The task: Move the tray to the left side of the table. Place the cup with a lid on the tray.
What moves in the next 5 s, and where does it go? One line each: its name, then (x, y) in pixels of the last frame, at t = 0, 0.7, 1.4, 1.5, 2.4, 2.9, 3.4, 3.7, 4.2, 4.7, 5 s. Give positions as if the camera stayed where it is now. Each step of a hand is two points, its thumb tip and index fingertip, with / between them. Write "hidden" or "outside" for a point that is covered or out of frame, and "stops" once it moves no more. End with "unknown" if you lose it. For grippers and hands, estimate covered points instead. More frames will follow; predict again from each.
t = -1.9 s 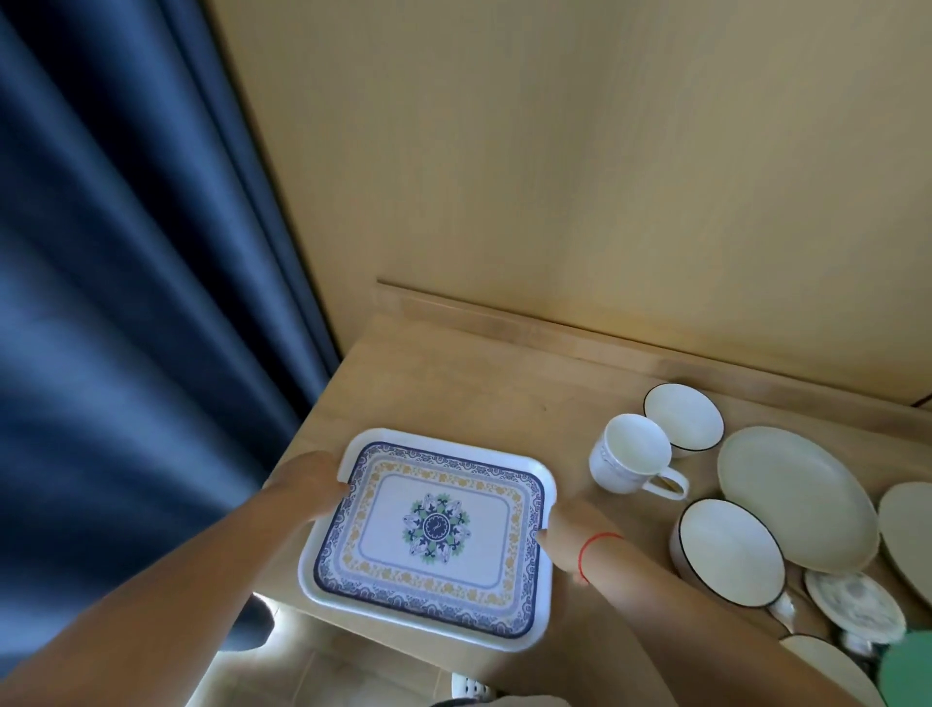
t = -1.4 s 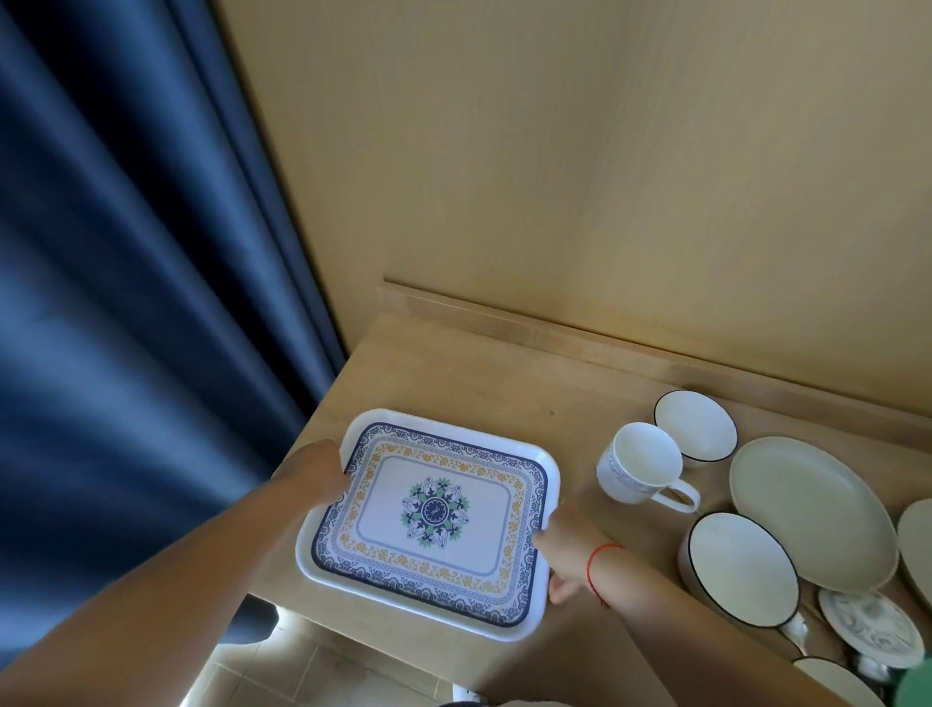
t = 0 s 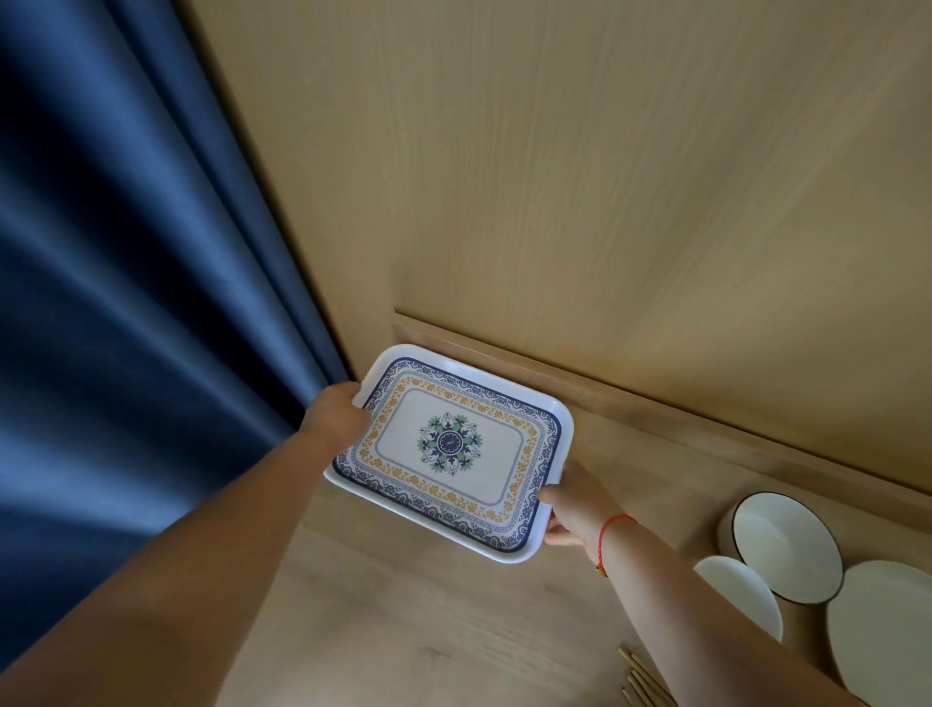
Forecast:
white patterned cup lid: outside outside outside outside outside outside outside outside (758, 614) (725, 601) (723, 602)
left hand: (361, 414)/(372, 402) (426, 434)/(416, 389) (722, 653)/(731, 581) (782, 693)/(804, 634) outside outside outside (880, 692)/(920, 696) (662, 598)/(680, 550) (661, 625)/(672, 562) (671, 629)/(702, 592)
right hand: (548, 494)/(530, 474) (540, 497)/(542, 460) outside/(836, 673) outside outside outside outside outside/(912, 641) (735, 670)/(770, 558) (705, 657)/(736, 555) (701, 660)/(734, 556)

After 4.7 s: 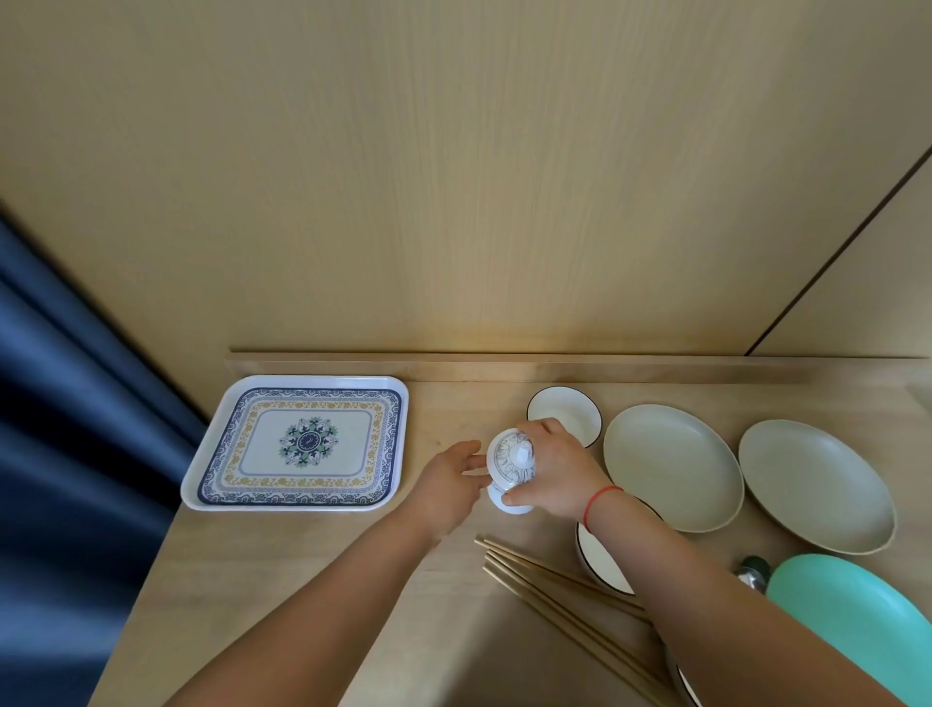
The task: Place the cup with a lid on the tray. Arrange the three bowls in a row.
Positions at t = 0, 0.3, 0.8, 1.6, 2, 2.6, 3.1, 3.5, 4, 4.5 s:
white cup with handle: (508, 488) (508, 488) (518, 485) (477, 460) (382, 416) (323, 415) stops
white patterned cup lid: (513, 458) (512, 459) (522, 460) (478, 437) (379, 392) (314, 391) stops
left hand: (469, 488)/(476, 449) (475, 488)/(493, 456) (483, 481)/(498, 450) (437, 470)/(461, 423) (338, 430)/(353, 383) (285, 430)/(301, 384) (287, 409)/(269, 372) (385, 424)/(401, 394) (514, 522)/(524, 500) (590, 568)/(590, 527)
right hand: (504, 498)/(515, 426) (503, 501)/(515, 428) (567, 482)/(568, 492) (525, 468)/(526, 471) (426, 419)/(425, 420) (351, 410)/(362, 412) (362, 409)/(358, 400) (429, 440)/(424, 433) (613, 520)/(605, 496) (712, 555)/(694, 535)

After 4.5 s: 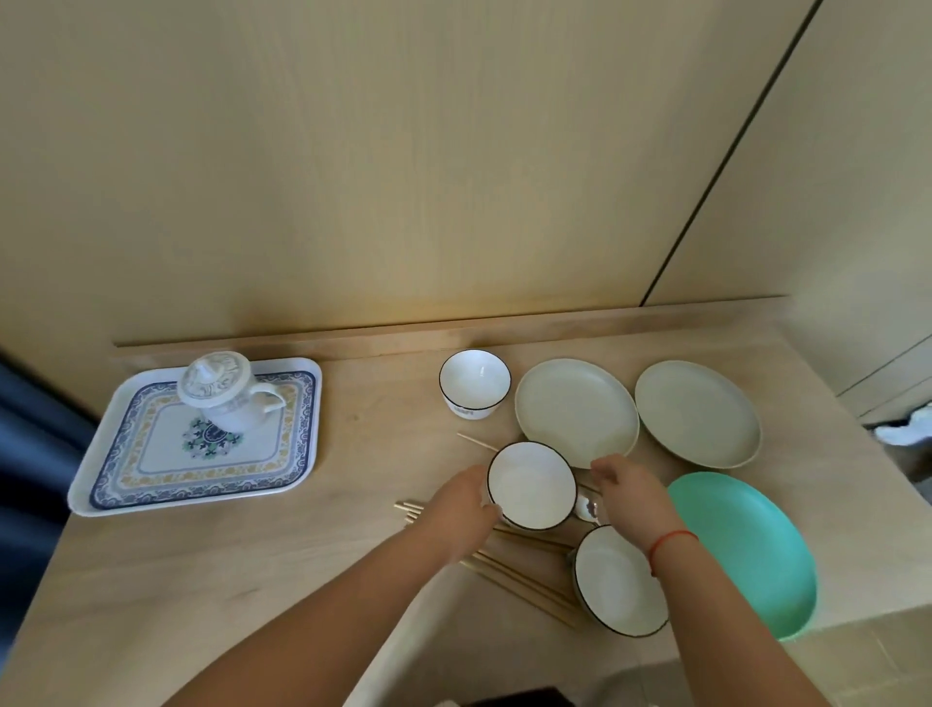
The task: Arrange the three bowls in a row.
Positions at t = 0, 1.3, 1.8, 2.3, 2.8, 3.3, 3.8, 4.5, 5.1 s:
white bowl with dark rim: (619, 582) (482, 502) (411, 484) (379, 483) (302, 523) (226, 552) (223, 538) (195, 550) (205, 541)
white bowl with dark rim: (475, 383) (475, 383) (474, 381) (474, 379) (355, 394) (255, 439) (256, 449) (100, 506) (68, 562)
left hand: (496, 509)/(499, 473) (444, 520)/(451, 513) (378, 503)/(381, 500) (351, 508)/(358, 501) (268, 555)/(276, 549) (200, 591)/(205, 580) (197, 558)/(205, 572) (65, 554)/(81, 526) (51, 613)/(56, 600)
right hand: (605, 483)/(592, 468) (498, 460)/(488, 462) (503, 391)/(501, 382) (500, 394)/(488, 376) (390, 400)/(371, 381) (289, 443)/(272, 420) (291, 450)/(271, 428) (147, 479)/(122, 468) (267, 511)/(256, 505)

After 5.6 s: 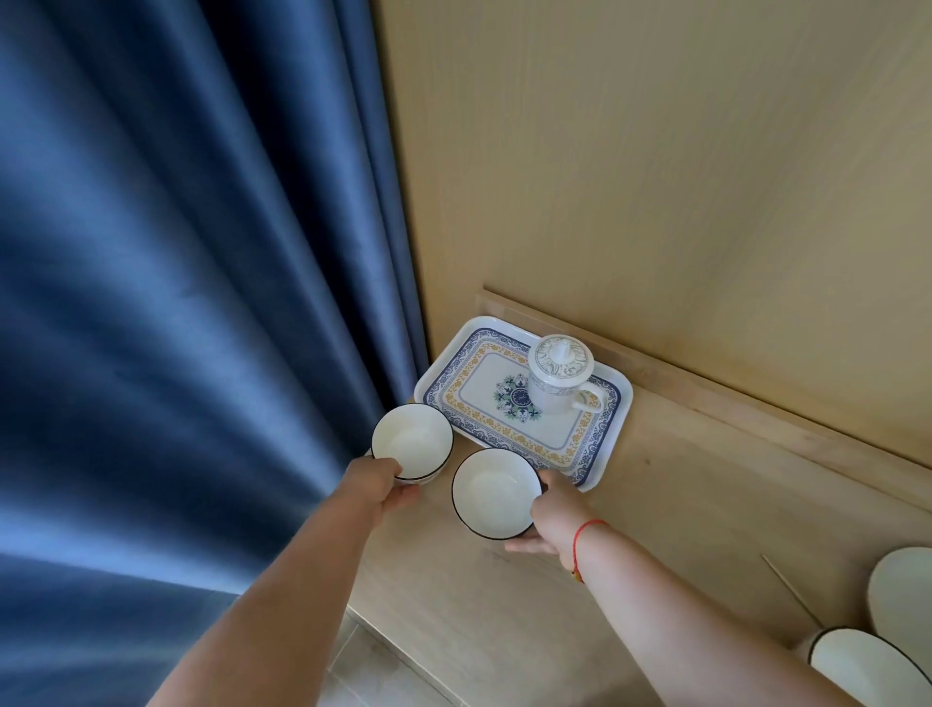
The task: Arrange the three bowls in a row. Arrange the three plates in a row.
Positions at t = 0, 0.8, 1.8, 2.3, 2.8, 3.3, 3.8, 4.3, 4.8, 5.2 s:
white bowl with dark rim: (866, 672) (866, 672) (866, 672) (880, 706) (781, 609) (616, 557) (576, 541) stops
left hand: (398, 474)/(395, 458) (407, 467)/(388, 463) (785, 619)/(766, 593) outside/(838, 691) (730, 639)/(747, 579) (593, 594)/(599, 542) (549, 584)/(567, 542) (535, 552)/(530, 565) (704, 571)/(684, 582) (872, 638)/(850, 640)
right hand: (544, 514)/(523, 479) (513, 529)/(513, 479) outside outside (837, 658)/(826, 618) (655, 571)/(645, 542) (621, 556)/(607, 514) (618, 559)/(622, 519) (779, 619)/(768, 592) outside

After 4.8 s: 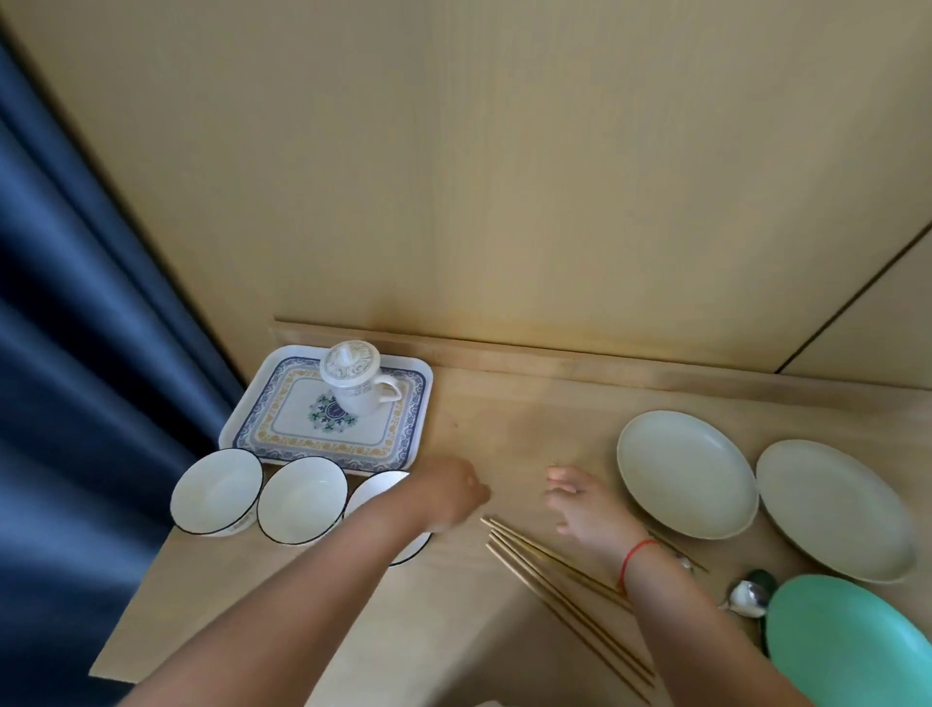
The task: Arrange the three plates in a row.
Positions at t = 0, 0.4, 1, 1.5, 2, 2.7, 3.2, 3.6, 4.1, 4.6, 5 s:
cream plate: (686, 474) (686, 474) (686, 474) (681, 465) (606, 430) (505, 418) (487, 413) stops
cream plate: (836, 510) (836, 510) (836, 510) (836, 510) (836, 510) (836, 510) (836, 510) (836, 510) (836, 510) (822, 507) (817, 511)
left hand: (482, 492)/(472, 508) (600, 488)/(591, 496) (628, 493)/(605, 461) (637, 493)/(636, 487) (554, 468)/(562, 455) (457, 451)/(458, 449) (443, 446)/(442, 429) (504, 436)/(494, 413) (642, 466)/(642, 456) (711, 498)/(705, 488) (730, 504)/(724, 494)
right hand: (545, 504)/(540, 488) (694, 502)/(691, 487) (750, 510)/(740, 504) (737, 502)/(728, 494) (660, 461)/(657, 438) (549, 454)/(538, 424) (528, 449)/(520, 436) (568, 441)/(573, 423) (738, 470)/(727, 461) (881, 532)/(904, 518) (885, 557)/(905, 558)

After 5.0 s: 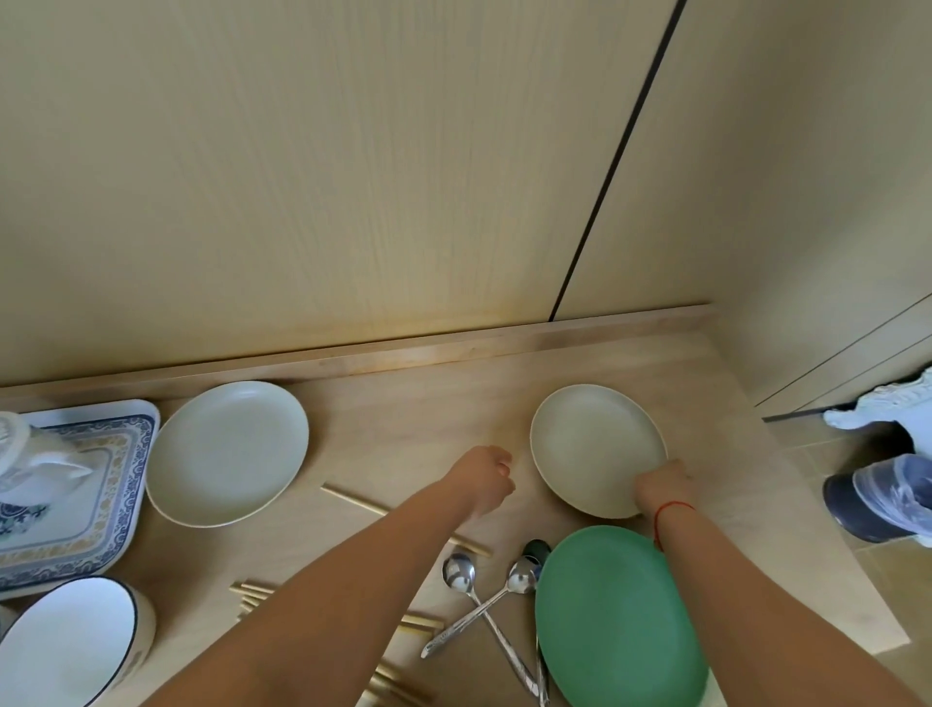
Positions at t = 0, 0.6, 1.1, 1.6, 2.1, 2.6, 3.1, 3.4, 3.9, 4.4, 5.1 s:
cream plate: (599, 450) (501, 433) (412, 436) (383, 427) stops
green plate: (617, 618) (617, 618) (617, 618) (617, 618) (617, 618) (621, 656) (635, 680) (632, 643) (559, 505) (535, 458) (520, 413)
left hand: (500, 483)/(503, 468) (447, 479)/(443, 461) (362, 492)/(357, 481) (342, 503)/(341, 488) (387, 477)/(393, 459) (500, 580)/(518, 585) (534, 662)/(556, 643) (526, 605)/(544, 595) (495, 526)/(500, 512) (478, 492)/(486, 476) (481, 480)/(471, 454)
right hand: (646, 485)/(665, 477) (548, 461)/(552, 431) (464, 452)/(461, 424) (434, 452)/(425, 431) (508, 458)/(501, 446) (614, 559)/(609, 521) (622, 537)/(620, 532) (628, 512)/(627, 509) (608, 463)/(604, 468) (592, 463)/(585, 448) (565, 456)/(566, 431)

